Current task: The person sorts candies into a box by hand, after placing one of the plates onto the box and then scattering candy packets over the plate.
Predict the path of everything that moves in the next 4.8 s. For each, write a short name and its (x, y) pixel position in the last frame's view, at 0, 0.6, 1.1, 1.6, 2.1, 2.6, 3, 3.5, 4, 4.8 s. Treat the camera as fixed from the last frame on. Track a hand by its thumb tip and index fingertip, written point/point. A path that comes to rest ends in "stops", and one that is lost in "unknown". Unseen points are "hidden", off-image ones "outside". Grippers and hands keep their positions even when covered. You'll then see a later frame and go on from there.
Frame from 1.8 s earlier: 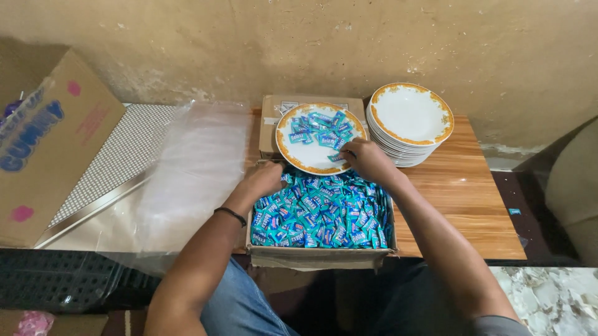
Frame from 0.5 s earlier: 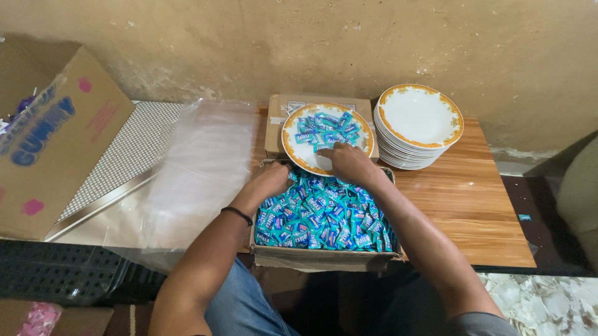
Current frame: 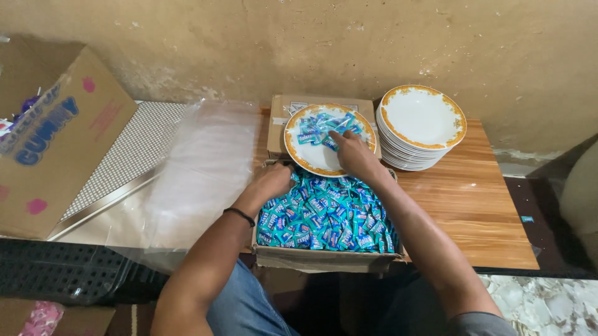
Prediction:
blue candy packets: hidden hidden hidden hidden (288, 165) (291, 166) (316, 156) (325, 149) hidden hidden
left hand: (291, 182)/(289, 175) (287, 179)/(285, 179) (282, 175)/(282, 177) (284, 178)/(284, 177) (284, 173)/(285, 169) (287, 175)/(290, 171) (316, 164)/(323, 157) (317, 156)/(326, 138) (348, 173)/(340, 161) (361, 174)/(344, 154)
right hand: (342, 149)/(329, 131) (351, 144)/(338, 136) (359, 154)/(348, 151) (344, 161)/(339, 148) (339, 165)/(333, 149) (365, 159)/(351, 143) (359, 159)/(351, 151) (359, 162)/(350, 150) (360, 162)/(351, 151) (361, 161)/(348, 141)

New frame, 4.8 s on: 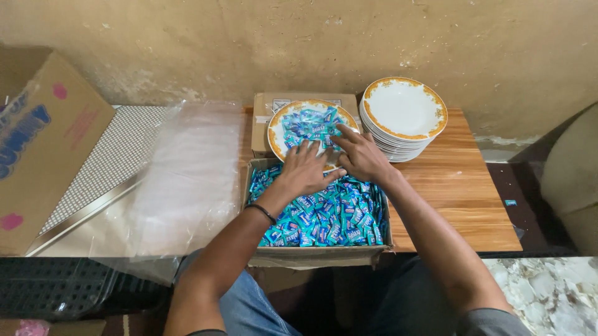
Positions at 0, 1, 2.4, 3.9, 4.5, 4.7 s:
blue candy packets: hidden hidden (370, 168) (330, 150) (335, 149) (335, 144)
left hand: (343, 168)/(327, 150) (317, 153)/(304, 141) (280, 185)/(273, 180) (277, 184)/(276, 176) (276, 181)/(274, 181) (273, 181)/(274, 181)
right hand: (344, 156)/(330, 137) (333, 155)/(332, 144) (370, 175)/(365, 173) (338, 159)/(335, 157) (333, 161)/(339, 162) (335, 157)/(336, 151)

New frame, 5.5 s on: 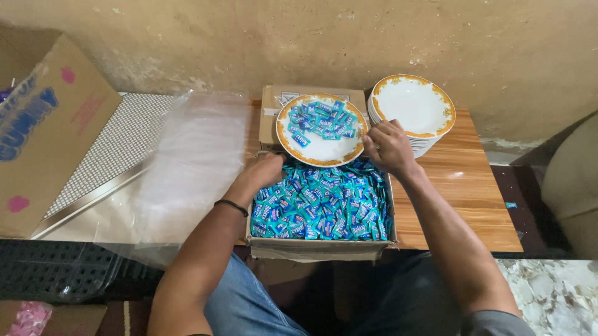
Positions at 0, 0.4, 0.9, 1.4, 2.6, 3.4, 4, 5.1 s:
blue candy packets: hidden hidden hidden hidden (307, 148) (315, 142) (309, 135) hidden
left hand: (278, 173)/(277, 170) (286, 170)/(282, 168) (287, 171)/(283, 171) (282, 169)/(280, 167) (308, 149)/(306, 148) (322, 156)/(315, 147) (337, 156)/(314, 138) (293, 154)/(275, 162)
right hand: (363, 137)/(370, 144) (378, 136)/(386, 143) (376, 137)/(384, 143) (374, 136)/(381, 146) (375, 137)/(383, 147) (373, 138)/(383, 147) (371, 141)/(382, 150) (349, 176)/(357, 169)

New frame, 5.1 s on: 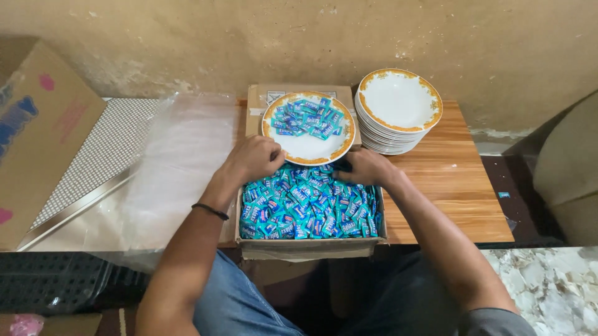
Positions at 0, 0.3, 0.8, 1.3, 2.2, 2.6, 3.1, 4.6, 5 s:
blue candy packets: hidden hidden (354, 155) (338, 135) (303, 144) (316, 131) hidden hidden hidden
left hand: (283, 154)/(266, 163) (268, 171)/(263, 171) (263, 176)/(262, 174) (264, 174)/(263, 173) (265, 172)/(262, 170) (263, 174)/(261, 172) (266, 167)/(265, 166) stops
right hand: (341, 175)/(349, 167) (343, 174)/(346, 171) (358, 155)/(353, 161) (345, 135)/(337, 126) (302, 161)/(301, 149) (314, 150)/(317, 135) (319, 148)/(321, 136) (323, 154)/(331, 151) (321, 155)/(330, 152)

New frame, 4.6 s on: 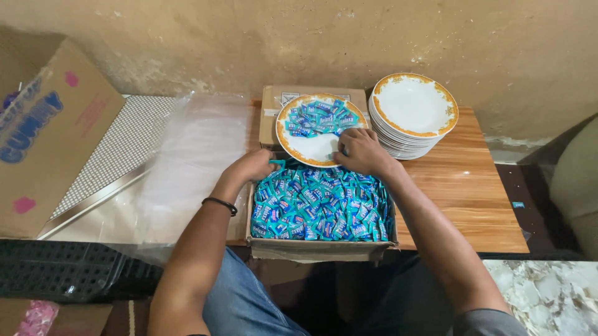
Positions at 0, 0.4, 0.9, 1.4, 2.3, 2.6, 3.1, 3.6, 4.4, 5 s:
blue candy packets: (278, 164) (278, 163) (279, 164) (279, 164) (308, 141) (312, 137) hidden hidden hidden hidden
left hand: (275, 168)/(273, 169) (276, 169)/(274, 168) (276, 169)/(271, 170) (277, 169)/(273, 170) (300, 138)/(310, 128) (329, 162)/(319, 154) (337, 163)/(310, 141) (333, 162)/(299, 144) (323, 156)/(310, 141) (283, 173)/(275, 175)
right hand: (336, 156)/(343, 153) (333, 156)/(343, 154) (336, 148)/(339, 144) (336, 153)/(330, 137) (342, 151)/(333, 130) (343, 150)/(332, 128) (343, 150)/(333, 131) (343, 150)/(333, 132) (341, 153)/(337, 137) (352, 182)/(355, 175)

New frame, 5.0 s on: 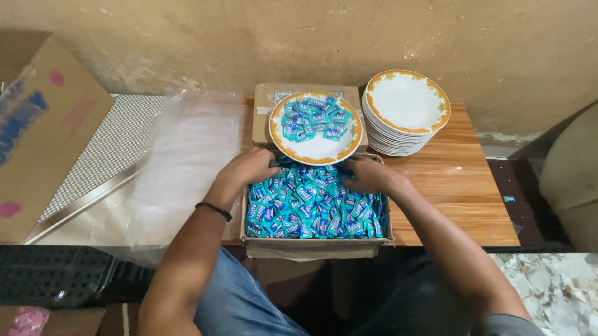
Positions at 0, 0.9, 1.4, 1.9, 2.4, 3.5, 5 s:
blue candy packets: hidden hidden (332, 168) (326, 147) (325, 141) (327, 130) hidden
left hand: (275, 172)/(267, 174) (286, 180)/(286, 174) (281, 174)/(282, 173) (287, 180)/(288, 174) (287, 178)/(286, 177) (274, 165)/(279, 167) (312, 164)/(305, 150)
right hand: (344, 180)/(347, 173) (338, 182)/(334, 178) (336, 176)/(333, 166) (332, 147)/(326, 140) (335, 141)/(337, 137) (327, 149)/(327, 136) (334, 151)/(329, 146)

